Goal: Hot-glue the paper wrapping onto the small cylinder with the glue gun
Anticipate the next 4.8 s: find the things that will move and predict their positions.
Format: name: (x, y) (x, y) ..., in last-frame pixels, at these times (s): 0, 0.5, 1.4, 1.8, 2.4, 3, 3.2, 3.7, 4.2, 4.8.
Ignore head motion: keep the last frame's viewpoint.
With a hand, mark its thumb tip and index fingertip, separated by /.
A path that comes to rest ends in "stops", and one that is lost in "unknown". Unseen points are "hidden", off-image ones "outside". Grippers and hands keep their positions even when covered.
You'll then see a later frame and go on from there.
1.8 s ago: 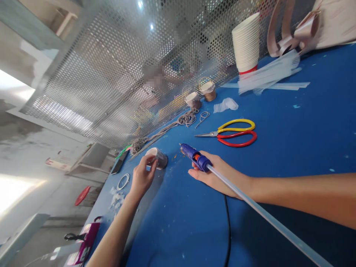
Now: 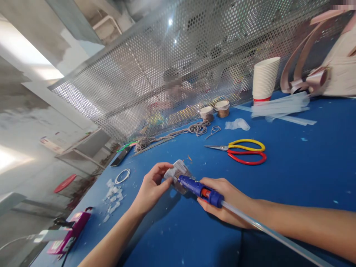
blue hot glue gun: (201, 191) (200, 191) (200, 192) (199, 192) (205, 185) (207, 183) (207, 182) (210, 178) (209, 179) (210, 174)
left hand: (143, 178)/(141, 170) (143, 180)/(142, 172) (140, 181)/(142, 172) (139, 181)/(141, 172) (137, 176)/(138, 170) (142, 179)/(141, 176) (145, 184)/(147, 183) (156, 191)/(154, 183) (151, 185)/(152, 185) (148, 174)/(151, 171)
right hand: (170, 204)/(175, 202) (169, 205)/(177, 202) (170, 206)/(178, 204) (170, 206)/(178, 203) (170, 198)/(179, 201) (171, 195)/(180, 198) (171, 193)/(179, 196) (172, 186)/(181, 189) (172, 186)/(180, 188) (172, 181)/(183, 185)

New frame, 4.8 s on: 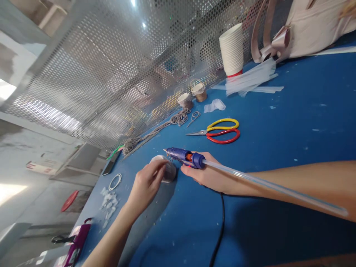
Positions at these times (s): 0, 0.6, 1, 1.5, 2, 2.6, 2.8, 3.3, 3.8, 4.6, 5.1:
blue hot glue gun: (185, 156) (181, 175) (181, 175) (180, 175) (180, 175) (183, 172) (183, 172) (184, 169) (187, 160) (194, 143) (195, 134)
small wrapped paper cup: (164, 168) (158, 158) (161, 158) (160, 157) (159, 155) (155, 156) (156, 158) (161, 163) (166, 164) (169, 163) (151, 137)
left hand: (131, 170)/(135, 166) (114, 167)/(116, 162) (117, 170)/(120, 166) (118, 171)/(120, 166) (121, 171)/(119, 168) (118, 170)/(114, 168) (119, 171)/(114, 169) (129, 173)/(124, 169) (137, 179)/(135, 165) (123, 178)/(114, 161) (131, 160)/(123, 152)
right hand: (152, 171)/(162, 172) (153, 191)/(159, 188) (154, 192)/(159, 189) (154, 192)/(160, 188) (154, 192)/(160, 188) (153, 188)/(163, 186) (153, 188)/(163, 186) (153, 185)/(162, 185) (152, 176)/(160, 176) (155, 159)/(159, 158) (162, 161)/(160, 156)

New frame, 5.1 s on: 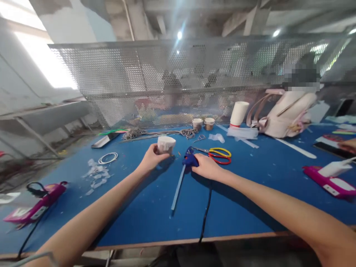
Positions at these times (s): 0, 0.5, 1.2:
small wrapped paper cup: (166, 146) (154, 131) (154, 133)
left hand: (139, 157)/(133, 148) (130, 149)/(122, 142) (124, 143)/(126, 144)
right hand: (160, 168)/(159, 164) (132, 138)/(135, 135) (133, 146)/(136, 146)

